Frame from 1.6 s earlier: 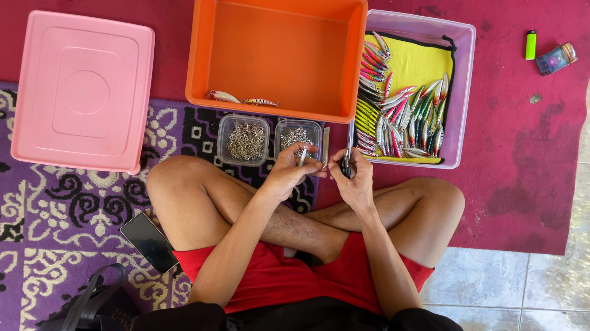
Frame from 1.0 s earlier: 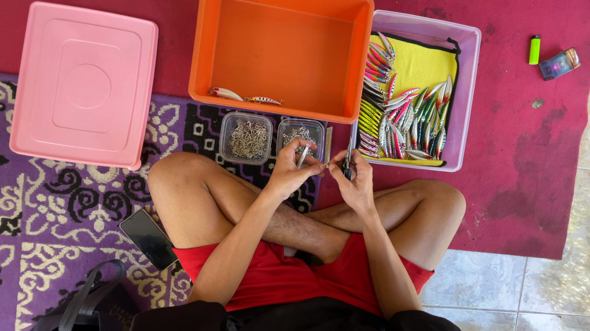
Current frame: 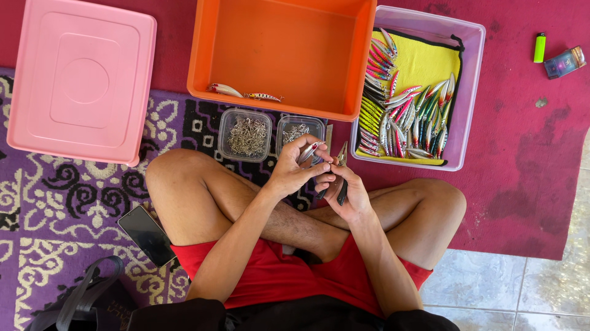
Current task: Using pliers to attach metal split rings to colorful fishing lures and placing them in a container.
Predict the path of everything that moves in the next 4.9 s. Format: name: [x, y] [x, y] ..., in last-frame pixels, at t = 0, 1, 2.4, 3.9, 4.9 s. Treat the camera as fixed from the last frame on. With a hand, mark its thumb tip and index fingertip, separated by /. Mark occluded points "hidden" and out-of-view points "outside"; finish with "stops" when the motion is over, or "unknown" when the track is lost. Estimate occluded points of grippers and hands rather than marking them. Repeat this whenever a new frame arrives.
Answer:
black-handled metal pliers: [338, 171] [341, 174] [353, 180] [324, 182] [321, 180]
left hand: [330, 167]/[326, 146] [332, 170]/[326, 147] [331, 170]/[329, 148] [325, 159]/[308, 128] [322, 157]/[306, 131]
right hand: [330, 164]/[332, 161] [333, 170]/[339, 168] [332, 167]/[342, 177] [329, 173]/[310, 186] [325, 172]/[307, 183]

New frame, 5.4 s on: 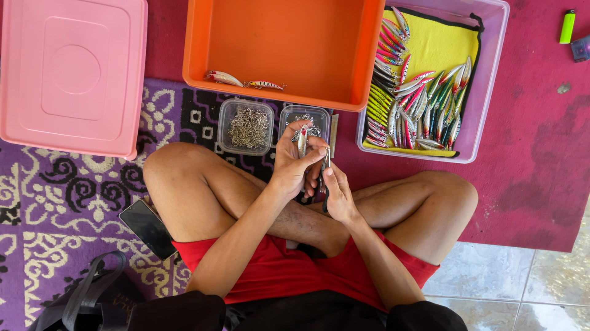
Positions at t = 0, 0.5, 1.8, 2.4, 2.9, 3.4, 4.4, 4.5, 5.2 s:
silver fishing lure: [302, 143] [302, 142] [313, 143] [317, 151] stops
black-handled metal pliers: [325, 172] [326, 171] [340, 158] [332, 162] [333, 163] [334, 158] [334, 172] [330, 161] [331, 161]
left hand: [328, 153]/[308, 122] [328, 153]/[309, 123] [316, 148]/[325, 133] [324, 147]/[332, 135] [322, 144]/[332, 136] [319, 144]/[331, 136] [322, 145]/[334, 139] [319, 144]/[322, 126] [318, 144]/[321, 126]
right hand: [329, 166]/[310, 178] [330, 166]/[313, 180] [343, 153]/[329, 170] [334, 154]/[321, 172] [333, 155]/[321, 172] [333, 156]/[331, 176] [334, 155]/[323, 173] stops

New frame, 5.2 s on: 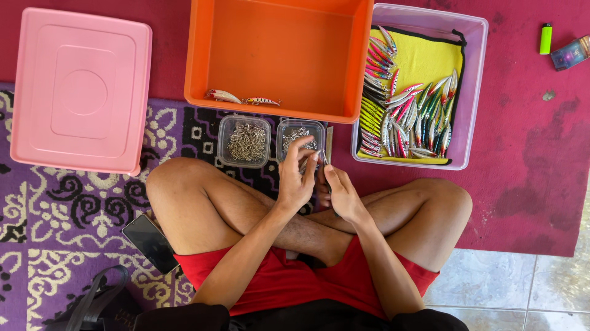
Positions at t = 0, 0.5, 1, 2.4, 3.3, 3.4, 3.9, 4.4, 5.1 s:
silver fishing lure: [310, 160] [309, 160] [309, 160] [286, 146] [284, 145] [281, 143] [289, 149] [295, 151] [292, 160]
black-handled metal pliers: [325, 170] [330, 180] [326, 179] [335, 175] [323, 159] [328, 163] [327, 178] [325, 183] [335, 161]
left hand: [313, 154]/[314, 137] [316, 154]/[325, 150] [311, 152]/[319, 146] [291, 148]/[296, 135] [289, 142]/[291, 129] [291, 143]/[285, 125] [305, 148]/[293, 128] [312, 161]/[305, 132] [315, 152]/[297, 120]
right hand: [328, 161]/[320, 183] [332, 161]/[323, 180] [327, 161]/[316, 181] [323, 186]/[335, 183] [319, 172]/[330, 165] [320, 170]/[330, 163] [327, 180]/[315, 180] [325, 191]/[311, 187] [314, 161]/[327, 159]

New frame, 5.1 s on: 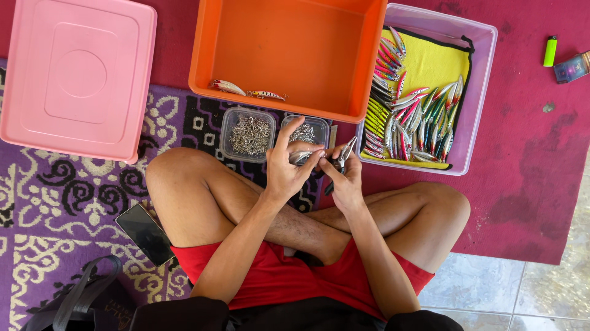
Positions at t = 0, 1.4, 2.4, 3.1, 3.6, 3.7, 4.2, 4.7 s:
silver fishing lure: [301, 157] [307, 156] [310, 154] [293, 144] [292, 147] [293, 147] [297, 149] [298, 150]
black-handled metal pliers: [341, 161] [350, 164] [352, 165] [330, 176] [323, 172] stops
left hand: [324, 151]/[308, 118] [331, 166]/[329, 129] [330, 164]/[326, 125] [317, 151]/[296, 118] [320, 154]/[300, 121] [321, 153]/[299, 118] [324, 153]/[307, 115] [322, 151]/[310, 115]
right hand: [320, 159]/[333, 159] [331, 165]/[341, 162] [332, 165]/[344, 164] [332, 174]/[317, 184] [326, 168]/[309, 178] [325, 166]/[309, 177] [321, 165]/[306, 170] [324, 166]/[306, 177]

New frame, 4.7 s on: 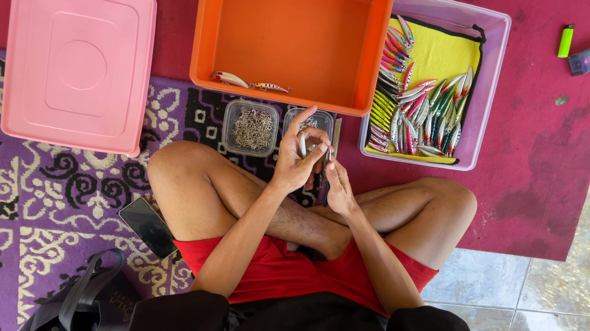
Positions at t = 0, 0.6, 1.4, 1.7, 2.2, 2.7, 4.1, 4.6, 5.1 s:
silver fishing lure: [302, 144] [303, 144] [302, 144] [303, 144] [303, 141] [311, 131] [323, 138] stops
small metal split ring: [329, 147] [329, 146] [328, 145] [329, 146] [338, 143] [338, 138] hidden hidden hidden
left hand: [326, 146]/[314, 108] [326, 145]/[314, 106] [324, 143]/[313, 107] [325, 144]/[312, 107] [305, 141]/[316, 140] [306, 144]/[316, 134] [326, 158]/[325, 144] [323, 156]/[323, 145] [326, 160]/[327, 143]
right hand: [329, 161]/[310, 172] [328, 160]/[310, 171] [327, 159]/[309, 170] [328, 158]/[313, 172] [339, 156]/[322, 170] [341, 154]/[325, 170] [331, 158]/[319, 177] [330, 159]/[323, 180] [331, 161]/[329, 177]

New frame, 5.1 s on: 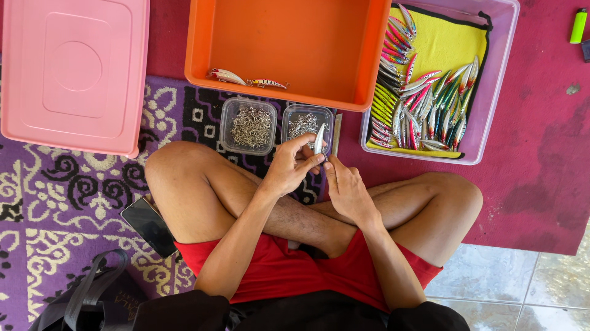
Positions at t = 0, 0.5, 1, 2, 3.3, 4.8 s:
black-handled metal pliers: [327, 164] [335, 178] [336, 176] [329, 165] [338, 177] [335, 175]
right hand: [330, 159]/[328, 174] [333, 159]/[327, 181] [334, 158]/[326, 178] [330, 160]/[331, 183] [338, 159]/[335, 185] [333, 160]/[330, 186]

